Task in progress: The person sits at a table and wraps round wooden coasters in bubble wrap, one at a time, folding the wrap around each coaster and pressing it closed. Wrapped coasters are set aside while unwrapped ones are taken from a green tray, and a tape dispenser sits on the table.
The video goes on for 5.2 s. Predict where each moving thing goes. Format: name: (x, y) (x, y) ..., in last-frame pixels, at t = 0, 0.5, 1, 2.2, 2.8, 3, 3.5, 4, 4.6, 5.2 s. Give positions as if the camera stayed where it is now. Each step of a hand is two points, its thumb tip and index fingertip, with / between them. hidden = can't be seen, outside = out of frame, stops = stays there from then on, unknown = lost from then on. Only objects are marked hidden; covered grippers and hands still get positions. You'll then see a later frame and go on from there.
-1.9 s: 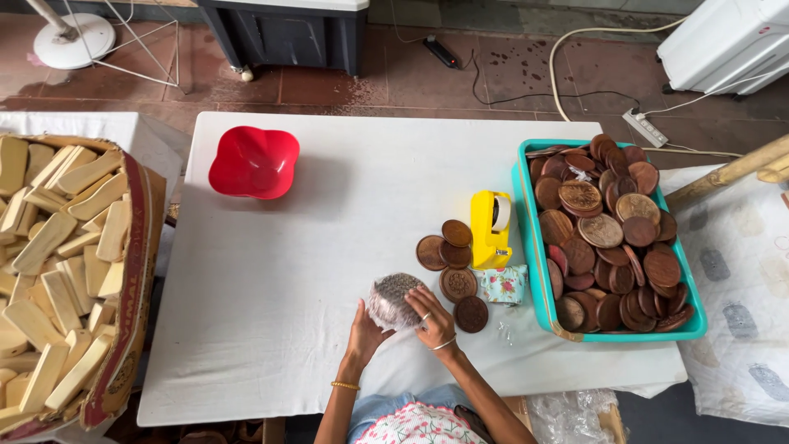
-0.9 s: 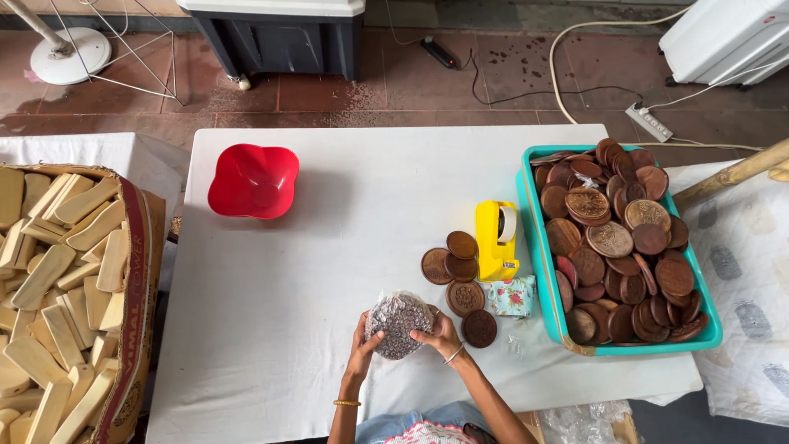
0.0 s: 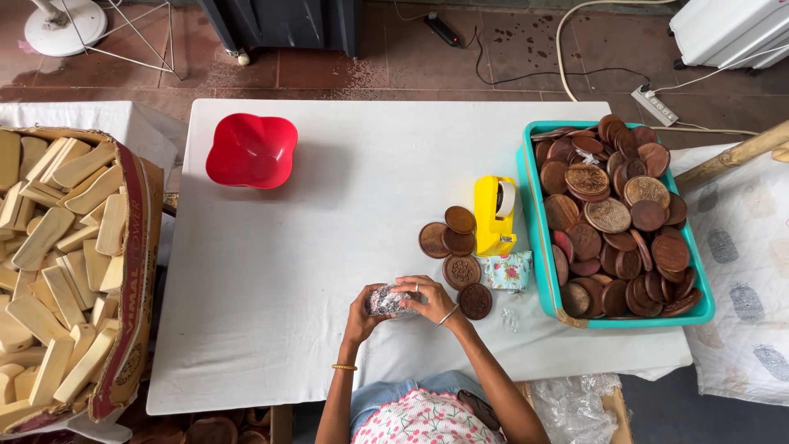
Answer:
left hand: (397, 314)/(385, 286) (400, 319)/(391, 287) (389, 316)/(386, 287) (398, 305)/(393, 292) (400, 306)/(395, 292) (402, 307)/(397, 293) stops
right hand: (399, 305)/(393, 287) (401, 296)/(403, 292) (404, 292)/(413, 285) (501, 228)/(517, 225) (506, 214)/(505, 215) (504, 219)/(504, 224) (516, 242)/(511, 234) (524, 242)/(516, 242) (504, 245)/(500, 252) (501, 246)/(503, 249)

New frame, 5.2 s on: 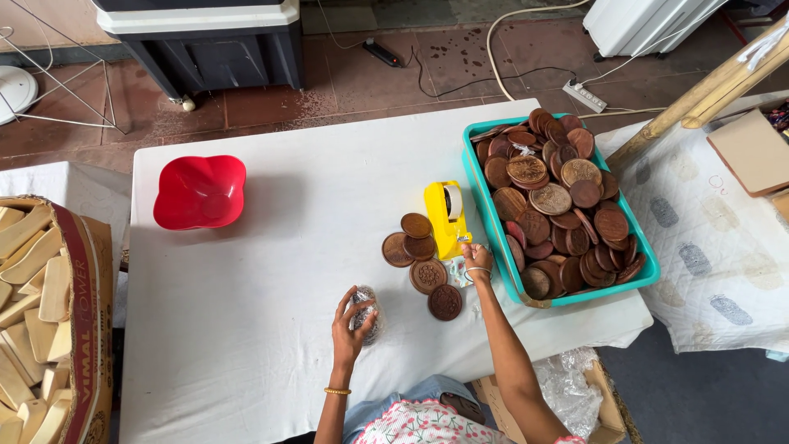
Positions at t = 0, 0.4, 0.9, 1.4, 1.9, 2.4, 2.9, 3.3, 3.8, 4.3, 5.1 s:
left hand: (377, 314)/(372, 303) (378, 314)/(372, 303) (379, 314)/(373, 302) (380, 315)/(372, 301) (382, 316)/(372, 302) (382, 317)/(371, 302) (389, 321)/(374, 294) (391, 324)/(381, 300) (382, 312)/(371, 294) (376, 313)/(366, 296) (375, 314)/(365, 296)
right hand: (463, 243)/(466, 245) (467, 244)/(470, 246) (449, 261)/(451, 259) (385, 301)/(388, 303) (372, 306)/(384, 309) (371, 306)/(386, 306) (380, 311)/(398, 306) (380, 317)/(398, 307) (366, 311)/(386, 294) (378, 301)/(395, 294) (371, 291)/(379, 297)

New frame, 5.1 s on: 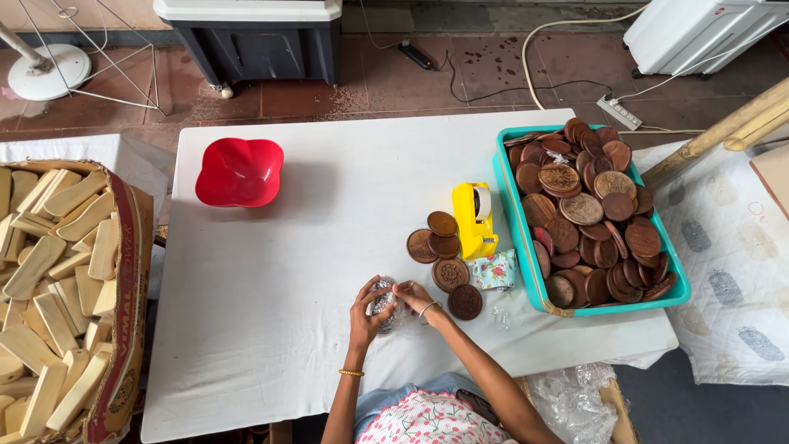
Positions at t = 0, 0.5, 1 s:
left hand: (397, 306)/(388, 288) (365, 300)/(354, 281) (415, 324)/(369, 281)
right hand: (392, 285)/(399, 292) (377, 301)/(392, 287) (405, 296)/(408, 298)

